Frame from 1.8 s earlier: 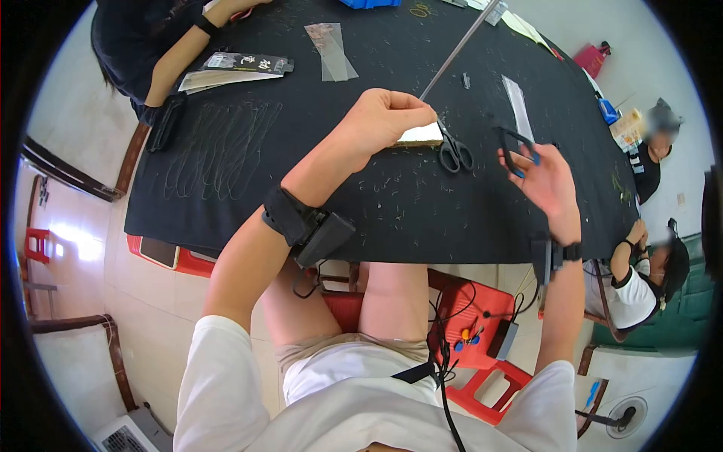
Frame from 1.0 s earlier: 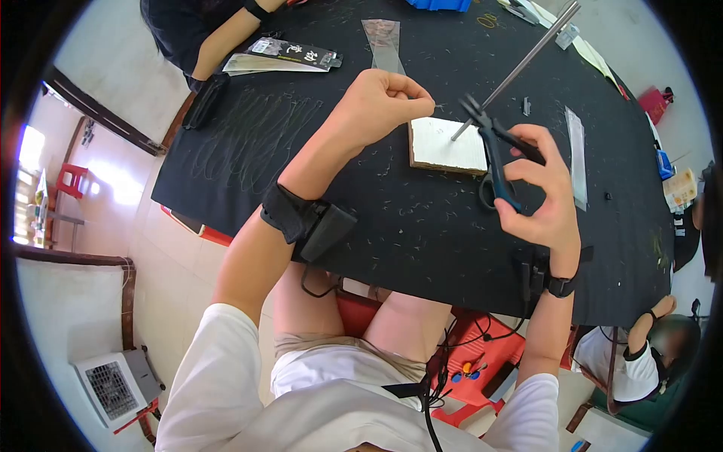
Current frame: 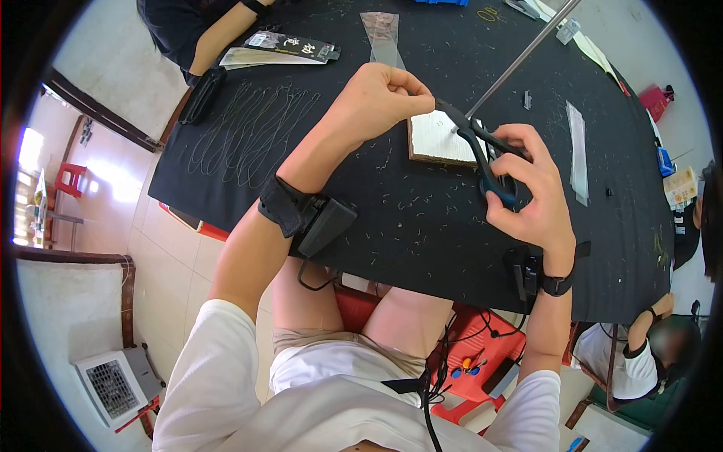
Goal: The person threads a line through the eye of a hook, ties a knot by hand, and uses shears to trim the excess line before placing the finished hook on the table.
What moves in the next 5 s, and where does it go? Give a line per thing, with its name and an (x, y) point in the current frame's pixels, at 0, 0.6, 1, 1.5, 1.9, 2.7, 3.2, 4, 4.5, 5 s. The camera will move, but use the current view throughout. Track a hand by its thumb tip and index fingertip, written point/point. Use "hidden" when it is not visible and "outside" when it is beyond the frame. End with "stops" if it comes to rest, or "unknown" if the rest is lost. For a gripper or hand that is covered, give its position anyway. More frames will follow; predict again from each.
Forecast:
black pliers with blue handles: (478, 139) (519, 120) (534, 154) (521, 147) (481, 149) (474, 147) (472, 147) (477, 150) (486, 155) (481, 155)
small fishing hook with thin line: (435, 102) (436, 99) (438, 100) (438, 99) (441, 103) (443, 113) (441, 113) (445, 114) (453, 114) (452, 115)
left hand: (429, 102)/(423, 102) (428, 101)/(423, 101) (431, 100)/(425, 101) (428, 101)/(425, 101) (430, 103)/(425, 102) (432, 112)/(427, 110) (432, 113)/(426, 111) (435, 118)/(432, 115) (444, 116)/(443, 113) (442, 118)/(442, 114)
right hand: (494, 199)/(505, 180) (553, 173)/(536, 164) (589, 195)/(556, 215) (563, 166)/(531, 181) (489, 189)/(500, 175) (483, 179)/(494, 168) (483, 175)/(493, 167) (493, 174)/(503, 171) (503, 178)/(509, 178) (504, 175)/(506, 178)

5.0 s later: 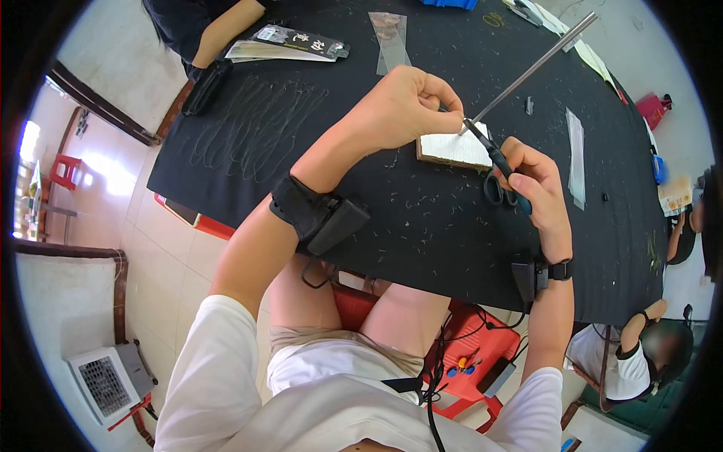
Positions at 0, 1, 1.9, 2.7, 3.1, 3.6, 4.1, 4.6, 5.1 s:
black pliers with blue handles: (498, 158) (542, 177) (535, 189) stops
black scissors: (496, 185) (496, 185) (496, 185) (496, 185) (496, 185) (496, 185) (513, 181) (545, 241) (530, 211)
small fishing hook with thin line: (464, 119) (468, 118) (479, 137) (486, 146) (484, 144) (478, 138) (477, 136) stops
left hand: (455, 121)/(454, 117) (461, 114)/(461, 115) (469, 133)/(469, 134) (477, 140)/(477, 141) (477, 141)/(474, 140) (472, 138)/(469, 135) (472, 137)/(469, 135) stops
right hand: (512, 178)/(512, 180) (542, 190)/(550, 196) (484, 155)/(489, 147) (495, 159)/(496, 154) (495, 160)/(497, 155) (530, 160)/(530, 152) (518, 188)/(530, 193) (562, 231)/(536, 232) (521, 220)/(509, 237)

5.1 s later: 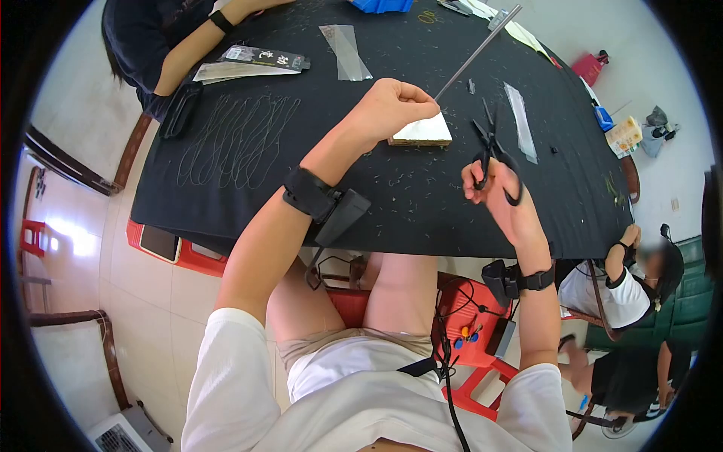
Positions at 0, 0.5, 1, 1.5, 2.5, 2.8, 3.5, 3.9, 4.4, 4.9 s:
black scissors: (495, 153) (484, 170) (511, 224) (481, 172) (462, 156) stops
right hand: (490, 165)/(483, 182) (474, 183)/(493, 178) (501, 250)/(517, 246) (475, 194)/(498, 192) (459, 177)/(482, 179) (460, 176)/(480, 178) (458, 177)/(479, 186) stops

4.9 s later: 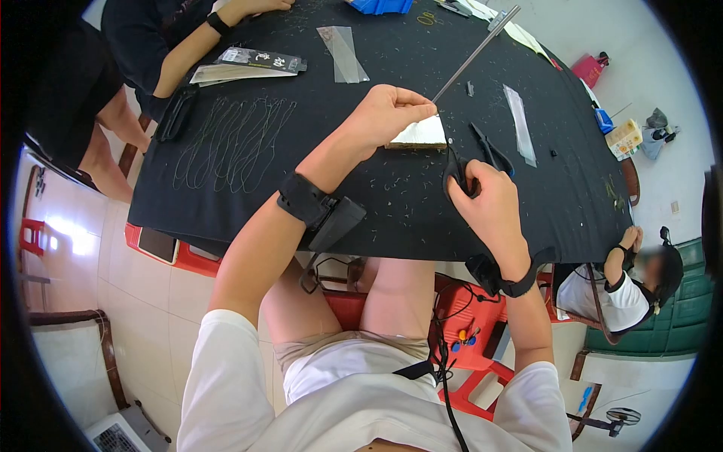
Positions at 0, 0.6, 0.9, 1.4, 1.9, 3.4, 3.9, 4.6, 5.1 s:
black scissors: (454, 160) (455, 161) (456, 161) (458, 160) (485, 155) (463, 159) (464, 160) (468, 167) (463, 168)
right hand: (451, 180)/(473, 189) (454, 180)/(474, 186) (453, 181)/(468, 195) (458, 178)/(469, 194) (483, 170)/(493, 187) (463, 180)/(479, 177) (465, 178)/(479, 177) (470, 179)/(488, 191) (470, 176)/(487, 178)

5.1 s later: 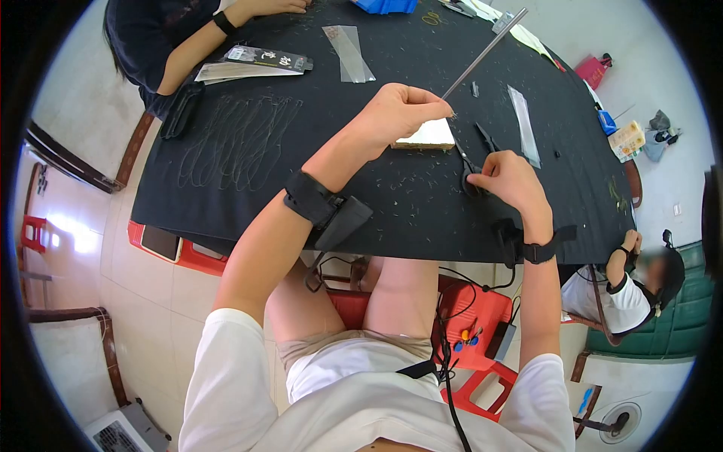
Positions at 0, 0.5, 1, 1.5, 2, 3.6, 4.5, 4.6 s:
small fishing hook with thin line: (454, 114) (455, 113) (456, 112) (455, 112) (448, 104) (523, 9) stops
left hand: (449, 109)/(448, 114) (448, 109)/(448, 113) (447, 107)/(450, 111) (446, 109)/(446, 111) (442, 100)/(445, 104) (513, 1)/(510, 7) stops
right hand: (475, 176)/(492, 179) (464, 128)/(464, 116) (465, 122)/(467, 114) (468, 121)/(470, 113) (492, 120)/(488, 115) (482, 122)/(475, 121) stops

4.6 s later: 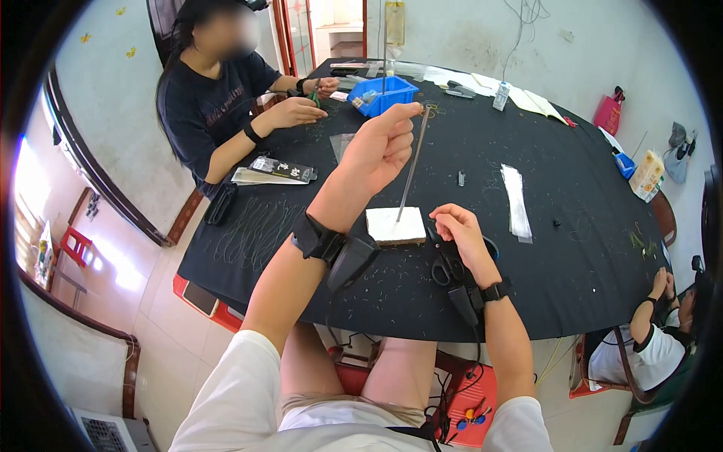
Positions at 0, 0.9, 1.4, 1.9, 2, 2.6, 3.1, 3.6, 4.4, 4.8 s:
small fishing hook with thin line: (425, 106) (419, 124) (410, 144) (406, 147) (406, 147) (407, 158) (406, 167) (404, 166) (426, 110) (424, 100)
left hand: (413, 107)/(412, 112) (402, 129)/(410, 133) (370, 151)/(377, 154) (378, 175)/(382, 182) (380, 176)/(384, 183) (379, 187)/(384, 193) (384, 186)/(388, 196) (384, 189)/(393, 195) (418, 113)/(414, 107) (420, 103)/(414, 99)
right hand: (439, 215)/(433, 216) (439, 216)/(433, 217) (444, 215)/(437, 217) (444, 216)/(438, 218) (445, 216)/(438, 218) (444, 217)/(437, 218) (434, 147)/(430, 140) (422, 117)/(417, 110) (424, 122)/(421, 114) (438, 122)/(431, 114)

